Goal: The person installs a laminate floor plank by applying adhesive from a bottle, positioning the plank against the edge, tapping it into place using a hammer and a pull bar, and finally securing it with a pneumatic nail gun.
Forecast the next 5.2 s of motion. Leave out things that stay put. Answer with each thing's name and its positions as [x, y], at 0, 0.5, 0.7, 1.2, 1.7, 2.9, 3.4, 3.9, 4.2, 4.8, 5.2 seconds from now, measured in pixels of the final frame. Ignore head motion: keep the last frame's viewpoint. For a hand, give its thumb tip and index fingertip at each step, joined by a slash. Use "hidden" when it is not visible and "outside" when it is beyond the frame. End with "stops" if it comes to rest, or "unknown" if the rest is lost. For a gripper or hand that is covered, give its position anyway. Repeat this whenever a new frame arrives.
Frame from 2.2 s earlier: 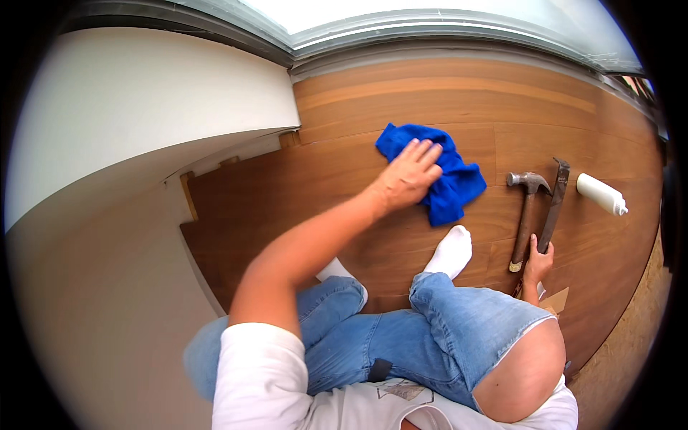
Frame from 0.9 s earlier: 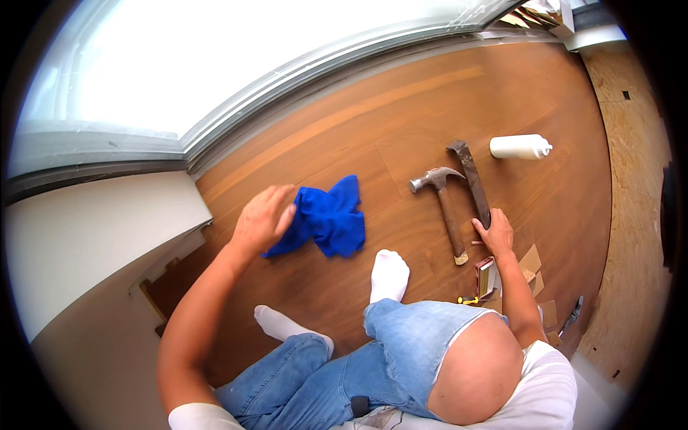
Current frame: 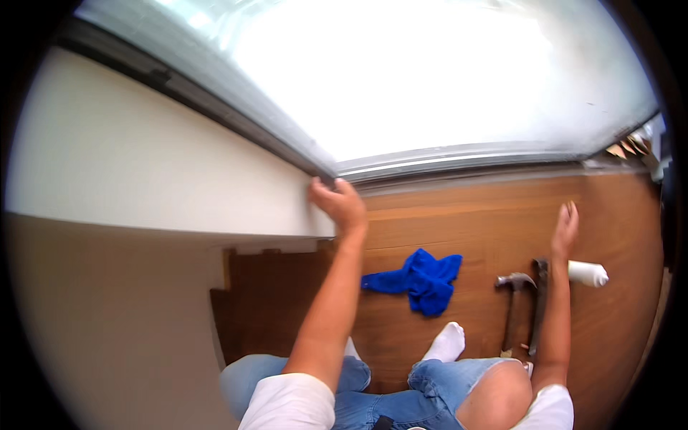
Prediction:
sliding glass door panel: [398, 75] [466, 63] [423, 86] [495, 31] [592, 117] stops
sliding glass door panel: hidden hidden hidden [238, 38] [238, 38] [364, 122] [442, 79] [441, 79] [457, 110] [498, 107] [502, 105]
left hand: [338, 180]/[316, 179] [319, 193]/[290, 185] [328, 196]/[300, 187] [280, 133]/[233, 114] [205, 72]/[142, 83] [250, 82]/[210, 63] [364, 59]/[288, 19] [387, 69]/[320, 7] [423, 57]/outside [509, 56]/outside [509, 101]/[489, 46]
right hand: [564, 208]/[569, 202] [590, 104]/[592, 117] [583, 94]/[586, 107] [560, 160]/[559, 149] [483, 93]/[524, 55] [473, 195]/[482, 180] [448, 300]/[450, 291] [565, 97]/[581, 102] [539, 105]/[538, 104] [454, 261]/[456, 248] [415, 275]/[415, 264]

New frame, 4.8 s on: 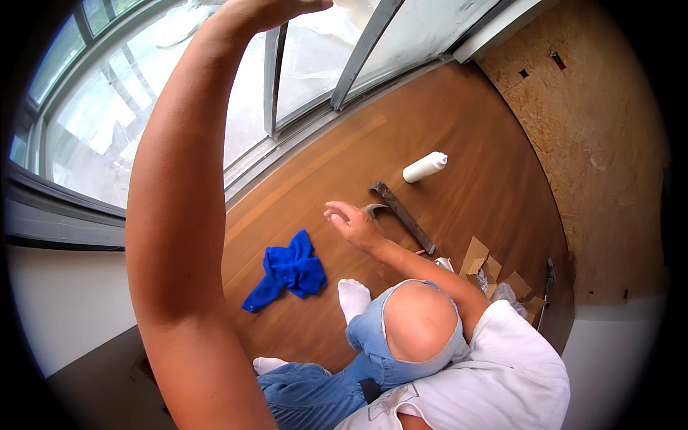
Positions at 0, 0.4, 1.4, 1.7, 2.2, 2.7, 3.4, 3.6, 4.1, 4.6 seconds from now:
blue cloth: [289, 271] [289, 271] [300, 275] [275, 277] [244, 298] stops
sliding glass door panel: [314, 62] [317, 62] [349, 53] stops
yellow pneumatic nail gun: hidden hidden [440, 353] [440, 353] [440, 353] [421, 367] [455, 261] [424, 216] [338, 152] [266, 164]
left hand: [325, 5]/outside [327, 48]/[299, 7] [279, 296]/[299, 269] [250, 290]/[265, 282] [265, 326]/[254, 327] [214, 234]/[212, 235] [215, 228]/[213, 226] [208, 234]/[206, 233] [220, 236]/[217, 231] [222, 237]/[218, 230]
right hand: [333, 221]/[328, 209] [307, 257]/[299, 247] [371, 316]/[366, 328] [397, 316]/[397, 322] [404, 352]/[404, 358] [404, 387]/[409, 391] [446, 279]/[446, 283] [415, 230]/[418, 233] [312, 146]/[323, 147] [258, 157]/[260, 164]

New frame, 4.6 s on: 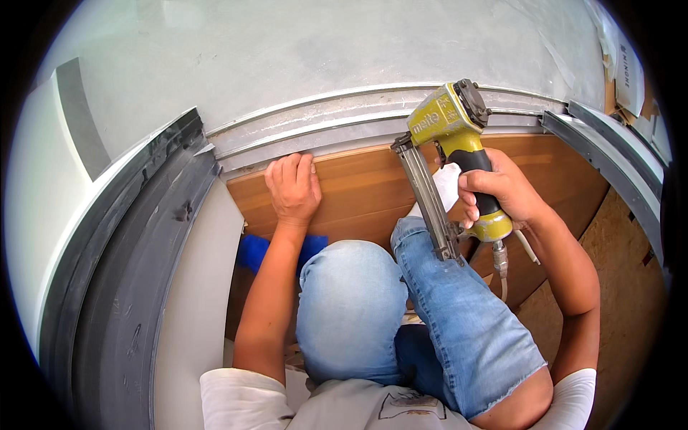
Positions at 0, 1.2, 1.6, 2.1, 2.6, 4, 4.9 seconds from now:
yellow pneumatic nail gun: [451, 156] [420, 172] [417, 187] [421, 155] [452, 148] [543, 147] [534, 196]
left hand: [311, 167]/[310, 155] [355, 61]/[361, 46] [372, 63]/[385, 66] [403, 64]/[414, 71] [446, 69]/[455, 77] [550, 93]/[551, 99] [300, 170]/[298, 151]
right hand: [464, 179]/[453, 172] [415, 178]/[425, 186] [401, 188]/[415, 198] [421, 173]/[429, 184] [454, 171]/[461, 183] [548, 164]/[552, 173] [530, 218]/[530, 210]

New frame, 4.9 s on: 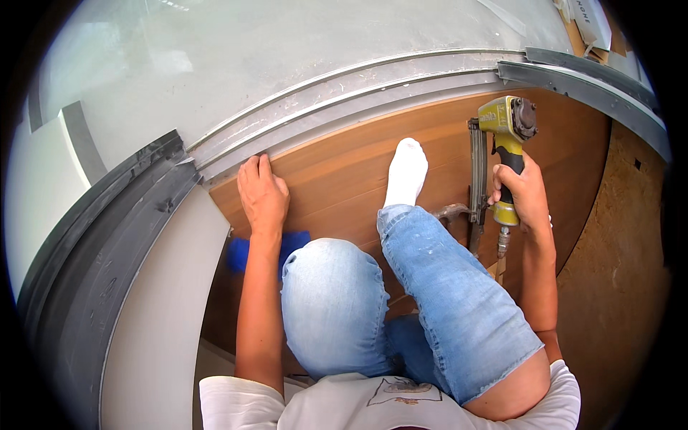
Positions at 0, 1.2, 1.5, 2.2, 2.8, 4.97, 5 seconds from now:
yellow pneumatic nail gun: [503, 148] [255, 160] [258, 164] [255, 167] [316, 149] [478, 170] [479, 170]
left hand: [270, 176]/[265, 159] [215, 81]/[243, 83] [228, 82]/[248, 91] [220, 84]/[239, 81] [236, 131]/[247, 120] [257, 160]/[245, 161] [256, 160]/[245, 161]
right hand: [499, 167]/[499, 161] [257, 169]/[265, 173] [259, 175]/[266, 177] [249, 178]/[255, 180] [323, 163]/[335, 171] [477, 199]/[475, 193] [477, 200]/[476, 194]

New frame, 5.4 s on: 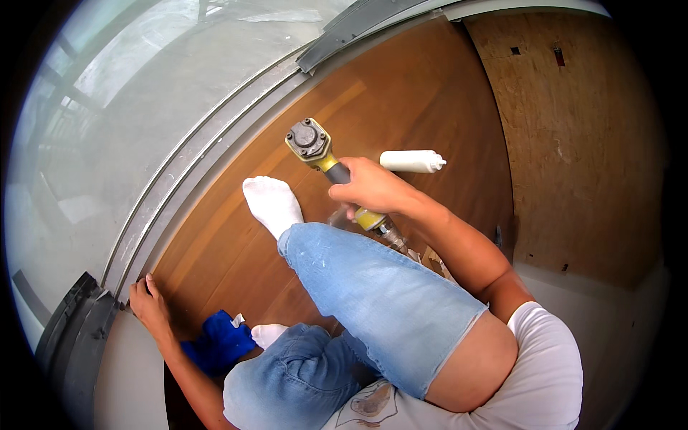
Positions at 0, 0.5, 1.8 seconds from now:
yellow pneumatic nail gun: [326, 163] [323, 76] [313, 75]
left hand: [147, 274]/[145, 280] [180, 166]/[179, 164] [295, 37]/[306, 39]
right hand: [336, 192]/[342, 190] [334, 88]/[334, 87] [322, 86]/[332, 85]

